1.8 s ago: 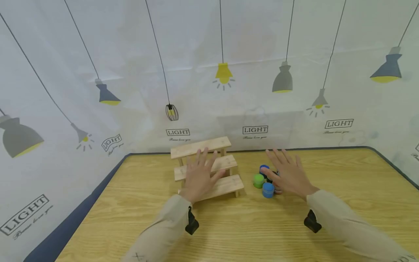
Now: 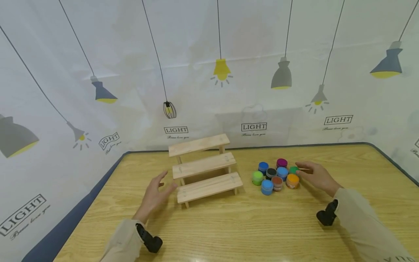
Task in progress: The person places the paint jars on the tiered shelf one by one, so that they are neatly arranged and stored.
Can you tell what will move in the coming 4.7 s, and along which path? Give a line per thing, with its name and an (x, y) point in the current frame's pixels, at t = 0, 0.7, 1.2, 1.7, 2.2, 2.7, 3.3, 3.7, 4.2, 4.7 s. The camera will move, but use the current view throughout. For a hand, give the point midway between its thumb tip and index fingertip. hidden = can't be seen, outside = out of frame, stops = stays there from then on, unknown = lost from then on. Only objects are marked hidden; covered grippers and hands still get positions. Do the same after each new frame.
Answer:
dark green paint jar: (294, 172) (294, 172) (295, 172) (297, 172) (298, 172) (297, 172) (302, 165) (291, 162) (259, 162) (226, 159)
left hand: (174, 175) (184, 183) stops
right hand: (292, 165) (291, 165) (290, 166) (292, 166) (291, 166) (291, 168) (296, 161) (284, 158) (256, 158) (224, 157)

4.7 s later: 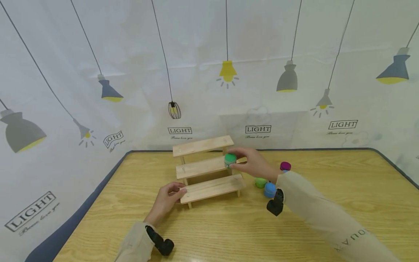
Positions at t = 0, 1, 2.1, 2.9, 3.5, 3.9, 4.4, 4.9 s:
dark green paint jar: (230, 160) (197, 148) (183, 146) stops
right hand: (228, 158) (196, 146) (185, 145) (187, 144) (192, 145) (206, 157) (232, 169) (262, 167)

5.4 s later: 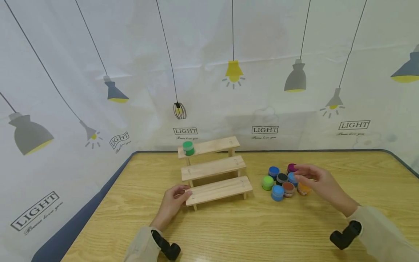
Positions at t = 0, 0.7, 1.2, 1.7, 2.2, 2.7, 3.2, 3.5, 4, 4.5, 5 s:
orange paint jar: (304, 188) (304, 188) (304, 187) (305, 186) (305, 186) (304, 187) (307, 186) (310, 185) (304, 181) (289, 177) (267, 174)
right hand: (291, 170) (304, 172) (300, 175) (296, 178) (296, 180) (295, 181) (298, 180) (300, 178) (296, 174) (281, 170) (261, 170)

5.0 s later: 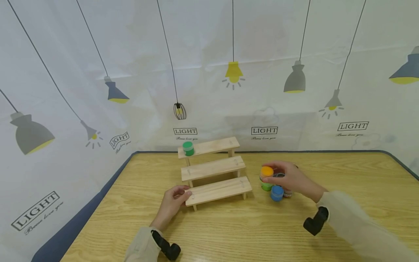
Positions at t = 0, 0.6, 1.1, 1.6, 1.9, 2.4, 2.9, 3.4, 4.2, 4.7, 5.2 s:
orange paint jar: (266, 174) (238, 161) (220, 151) (213, 145) (214, 144) (209, 144) stops
right hand: (261, 170) (233, 159) (216, 150) (210, 143) (210, 142) (207, 142) (207, 143) (207, 143) (218, 143) (227, 158) (247, 167)

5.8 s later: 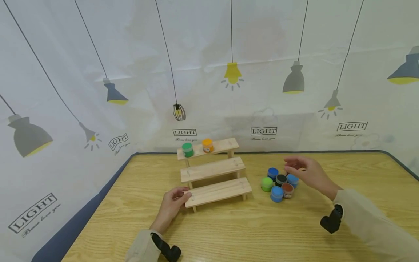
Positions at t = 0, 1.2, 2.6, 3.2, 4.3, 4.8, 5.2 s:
purple paint jar: hidden (292, 170) (302, 173) (306, 181) (302, 168) (276, 157) (249, 150)
right hand: (280, 163) (286, 162) (292, 166) (296, 174) (294, 163) (269, 154) (245, 148)

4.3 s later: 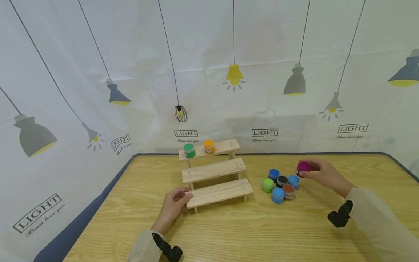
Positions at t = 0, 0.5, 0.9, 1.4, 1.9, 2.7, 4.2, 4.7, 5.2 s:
purple paint jar: (303, 169) (277, 159) (250, 151) (232, 143) (227, 142) stops
right hand: (295, 164) (270, 155) (246, 149) (229, 141) (224, 141) (224, 142) (249, 141) (271, 151) (288, 164)

